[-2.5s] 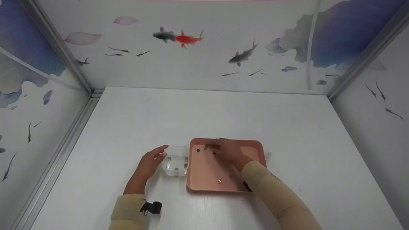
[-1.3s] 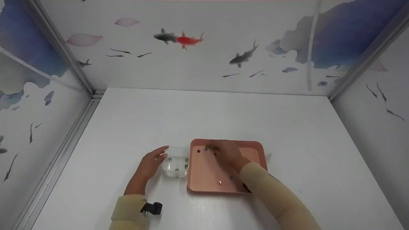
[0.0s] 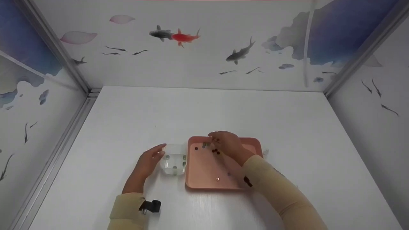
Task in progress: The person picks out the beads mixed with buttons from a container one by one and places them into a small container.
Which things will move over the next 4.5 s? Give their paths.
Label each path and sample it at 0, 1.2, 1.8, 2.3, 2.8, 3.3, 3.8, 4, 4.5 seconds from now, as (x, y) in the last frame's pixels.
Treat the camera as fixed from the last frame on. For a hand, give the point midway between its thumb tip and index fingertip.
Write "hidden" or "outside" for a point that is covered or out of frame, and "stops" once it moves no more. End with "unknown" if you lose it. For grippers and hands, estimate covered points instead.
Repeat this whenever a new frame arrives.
translucent green bead: (213, 140) (216, 135) (217, 134) (215, 133) (209, 135) (201, 138) (195, 141) (193, 143) (187, 145)
right hand: (213, 139) (218, 133) (218, 131) (218, 130) (212, 132) (203, 135) (197, 139) (195, 140) (189, 142)

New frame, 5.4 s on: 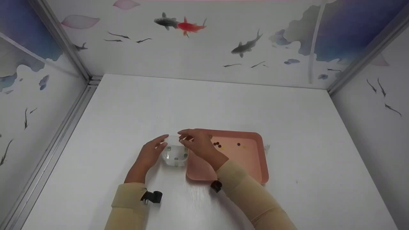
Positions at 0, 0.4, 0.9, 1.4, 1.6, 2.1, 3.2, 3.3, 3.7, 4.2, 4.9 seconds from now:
translucent green bead: (180, 140) (178, 141) (175, 143) (174, 146) (173, 147) hidden (180, 148) stops
right hand: (183, 138) (180, 140) (178, 142) (175, 145) (174, 146) (173, 148) (179, 142) (179, 142) (183, 142) (189, 140) (198, 136)

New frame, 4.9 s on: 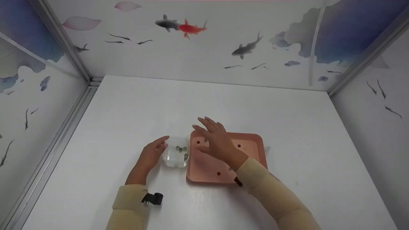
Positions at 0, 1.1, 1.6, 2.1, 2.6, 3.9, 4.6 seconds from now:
right hand: (199, 137) (207, 133) (209, 132) (211, 133) (211, 134) (214, 135) (212, 137)

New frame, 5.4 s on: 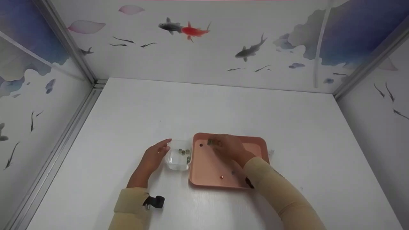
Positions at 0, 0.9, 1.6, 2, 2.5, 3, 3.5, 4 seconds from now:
translucent green bead: (213, 141) hidden hidden (212, 142) (213, 141) (214, 138) (218, 135) (221, 132)
right hand: (212, 142) (212, 141) (214, 143) (214, 143) (216, 142) (217, 137) (220, 133) (223, 130)

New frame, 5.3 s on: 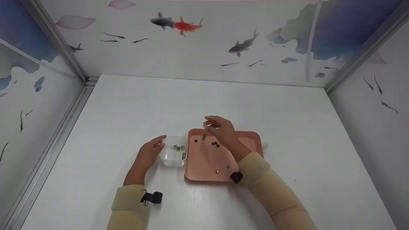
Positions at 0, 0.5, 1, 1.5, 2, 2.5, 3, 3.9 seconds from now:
translucent green bead: (205, 126) (198, 128) (192, 131) (188, 133) (183, 135) (180, 136) (177, 138) (173, 143)
right hand: (208, 123) (201, 125) (195, 128) (191, 131) (187, 133) (183, 134) (180, 136) (175, 140)

